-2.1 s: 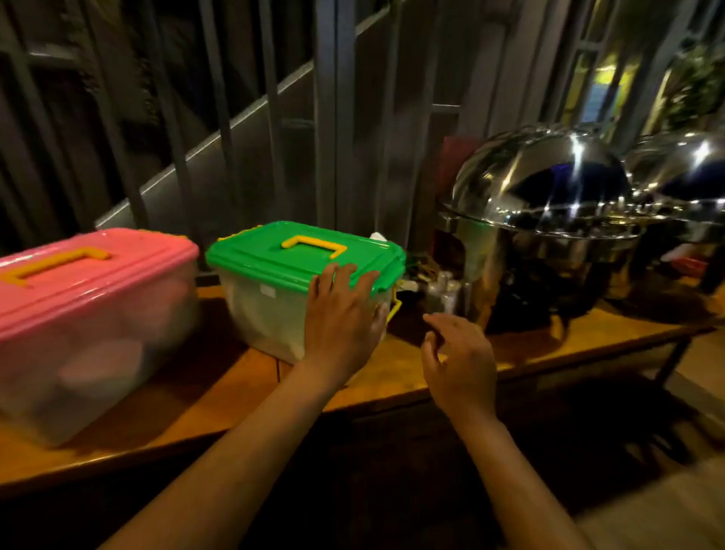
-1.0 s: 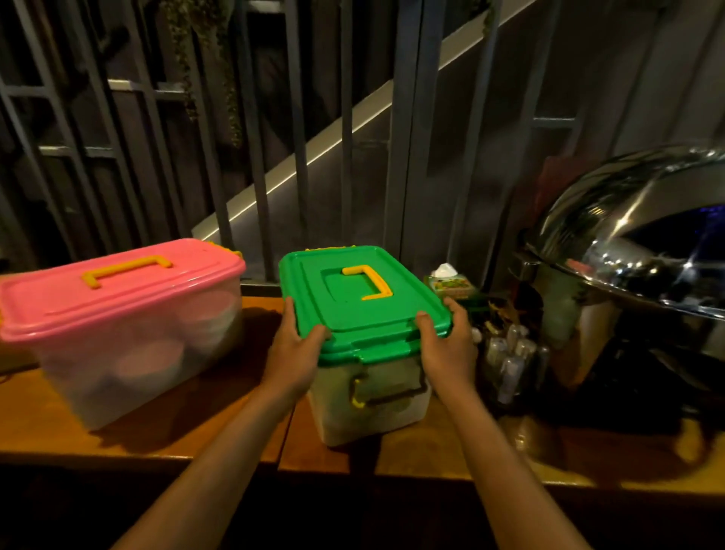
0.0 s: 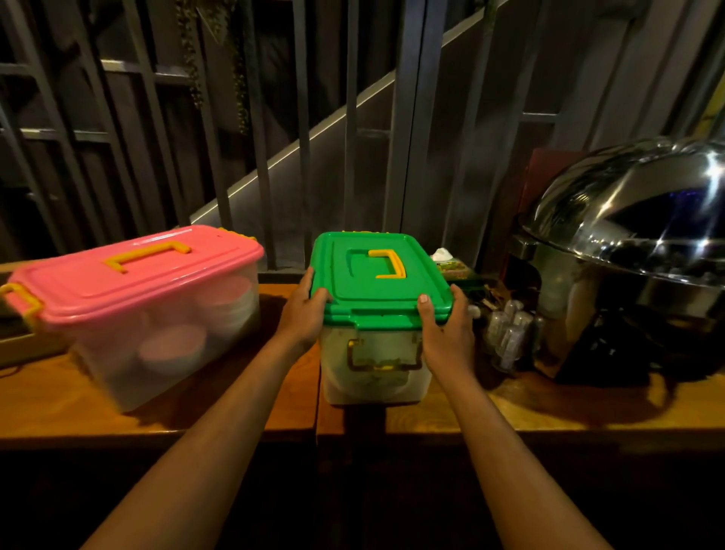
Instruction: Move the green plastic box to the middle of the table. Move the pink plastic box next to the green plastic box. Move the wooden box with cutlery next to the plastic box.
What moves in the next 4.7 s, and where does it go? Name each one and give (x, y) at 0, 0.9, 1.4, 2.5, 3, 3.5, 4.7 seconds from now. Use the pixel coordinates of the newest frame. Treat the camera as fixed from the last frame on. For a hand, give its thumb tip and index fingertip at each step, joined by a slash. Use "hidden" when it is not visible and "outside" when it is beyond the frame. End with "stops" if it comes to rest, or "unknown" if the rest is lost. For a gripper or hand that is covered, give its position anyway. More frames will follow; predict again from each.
plastic box with green lid: (378, 308) (410, 310) stops
plastic box with pink lid: (147, 304) (147, 304) (144, 303) (249, 309) (252, 308) (277, 308) (277, 308)
wooden box with black chopsticks: (18, 340) (18, 340) (18, 340) (18, 340) (18, 340) (18, 340) (23, 323)
left hand: (328, 294)/(315, 268) (84, 312)/(87, 289) (5, 277)/(31, 272) (158, 287)/(167, 282) (140, 283)/(155, 287) (71, 365)/(70, 322) outside
right hand: (427, 297)/(453, 283) (162, 300)/(176, 282) (27, 320)/(63, 293) (225, 311)/(261, 302) (231, 312)/(267, 302) (176, 342)/(200, 308) outside

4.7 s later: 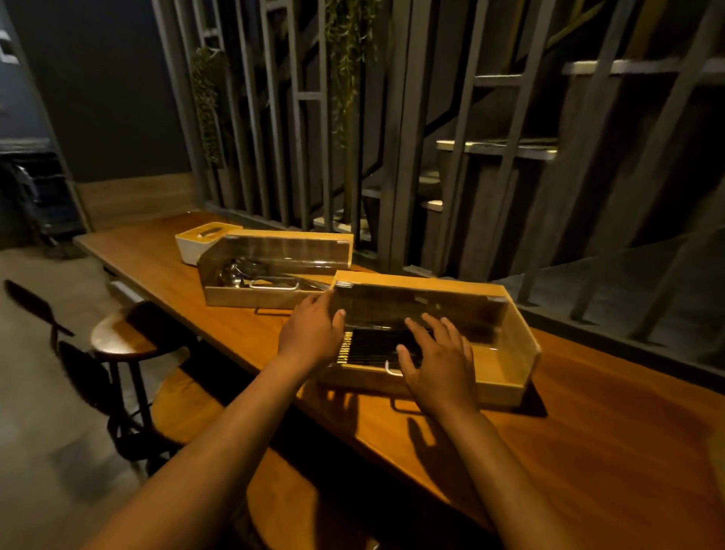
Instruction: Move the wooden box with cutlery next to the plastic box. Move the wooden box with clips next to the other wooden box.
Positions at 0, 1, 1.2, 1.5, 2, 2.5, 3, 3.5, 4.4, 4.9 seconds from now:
wooden box with black chopsticks: (428, 338) (429, 353) (431, 357) (469, 364) (553, 406) (577, 415) (584, 416) (633, 433) stops
left hand: (343, 310)/(335, 292) (343, 299)/(343, 293) (361, 316)/(362, 316) (413, 344)/(404, 332) (528, 407)/(498, 383) (577, 428)/(537, 400) (577, 425)/(539, 407) (451, 446)/(447, 401) (142, 307)/(141, 272) (154, 270)/(154, 248)
right hand: (401, 345)/(409, 318) (352, 360)/(385, 325) (387, 381)/(414, 341) (442, 412)/(485, 370) (589, 503)/(638, 445) (657, 536)/(703, 470) (663, 538)/(712, 473) (544, 471)/(564, 428) (205, 315)/(226, 293) (186, 257)/(210, 242)

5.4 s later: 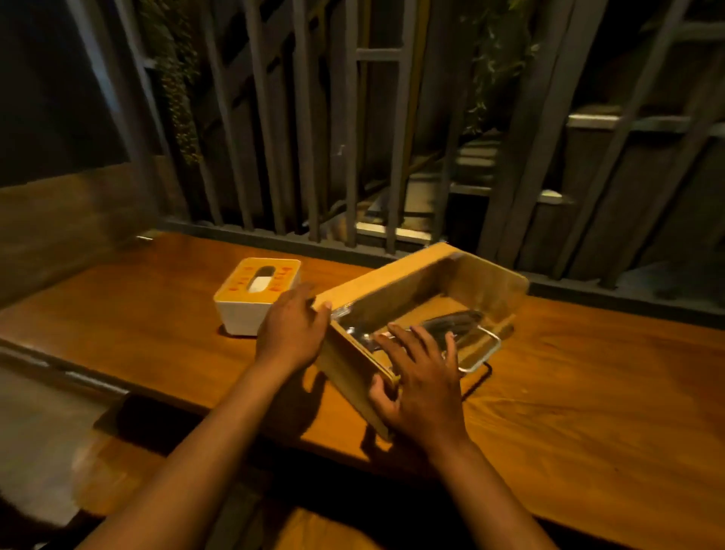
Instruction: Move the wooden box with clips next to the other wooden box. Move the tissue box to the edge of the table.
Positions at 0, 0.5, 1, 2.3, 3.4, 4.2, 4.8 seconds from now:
wooden box with metal tongs: (417, 329) (429, 335) (487, 350) (683, 398) outside stops
left hand: (326, 299)/(313, 279) (395, 335)/(376, 322) (489, 366)/(452, 351) outside (709, 500)/(659, 429) (232, 399)/(210, 352) (235, 294)/(227, 272)
right hand: (375, 375)/(377, 333) (448, 390)/(472, 353) (554, 433)/(580, 386) outside outside (306, 386)/(315, 347) (267, 314)/(275, 279)

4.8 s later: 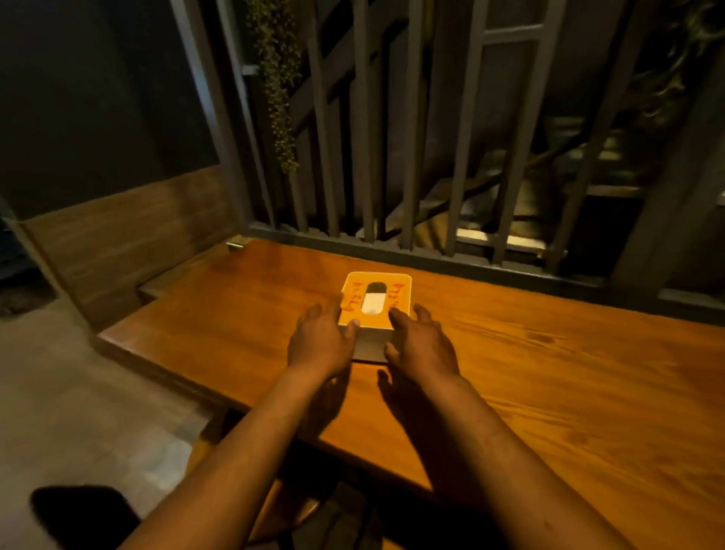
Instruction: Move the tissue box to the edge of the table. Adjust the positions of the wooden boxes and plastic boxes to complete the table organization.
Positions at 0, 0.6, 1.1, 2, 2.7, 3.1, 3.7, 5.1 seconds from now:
white tissue box with orange top: (375, 312) (447, 346) (686, 452) outside (724, 334) outside outside outside
left hand: (355, 319)/(341, 293) (425, 369)/(420, 333) outside/(713, 461) outside (723, 375)/outside outside outside outside
right hand: (388, 342)/(394, 302) (456, 390)/(477, 350) outside outside outside outside outside outside

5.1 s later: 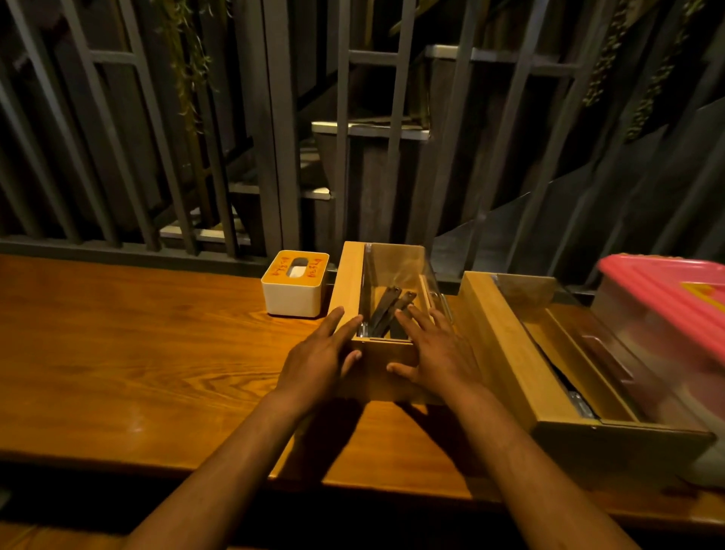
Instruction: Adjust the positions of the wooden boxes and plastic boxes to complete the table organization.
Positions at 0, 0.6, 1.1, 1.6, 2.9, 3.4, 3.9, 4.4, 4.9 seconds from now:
plastic box with pink lid: (674, 329) (674, 329) (674, 329) (674, 329) (674, 329) (674, 329) (649, 343) (641, 340) (632, 308)
wooden box with black chopsticks: (566, 374) (566, 374) (566, 374) (528, 364) (515, 324) (533, 333) stops
left hand: (359, 349)/(360, 312) (358, 357)/(357, 315) (488, 396)/(481, 351) (594, 434)/(576, 381) (519, 357)/(511, 323) (634, 364)/(621, 323) outside outside outside
right hand: (388, 363)/(399, 305) (388, 368)/(400, 307) (521, 394)/(524, 336) (622, 450)/(622, 367) (554, 376)/(555, 317) (695, 344)/(678, 312) outside outside outside

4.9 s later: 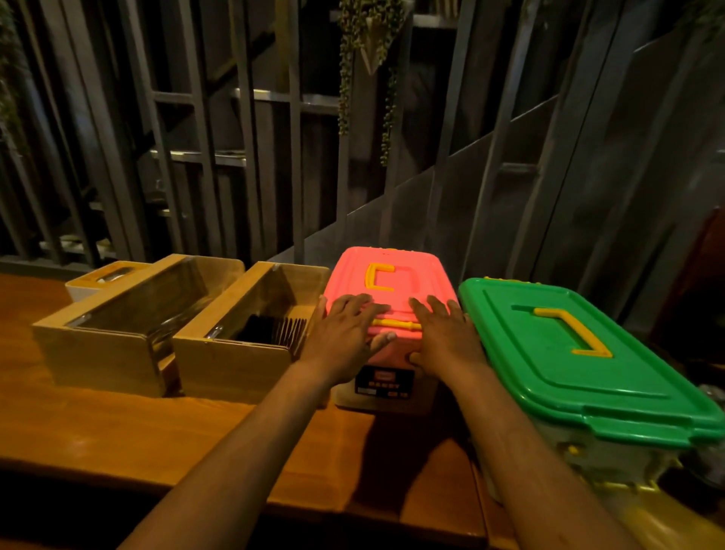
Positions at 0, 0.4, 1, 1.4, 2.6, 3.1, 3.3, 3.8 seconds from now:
plastic box with green lid: (583, 380) (583, 380) (583, 380) (545, 377) (510, 340) (501, 328) stops
left hand: (392, 332)/(387, 305) (389, 318)/(385, 295) (392, 328)/(392, 299) (538, 399)/(520, 361) (543, 359)/(517, 334) (525, 339)/(504, 317) stops
right hand: (409, 355)/(413, 294) (406, 343)/(411, 285) (434, 328)/(442, 291) (589, 392)/(594, 369) (572, 369)/(566, 323) (552, 350)/(548, 308) stops

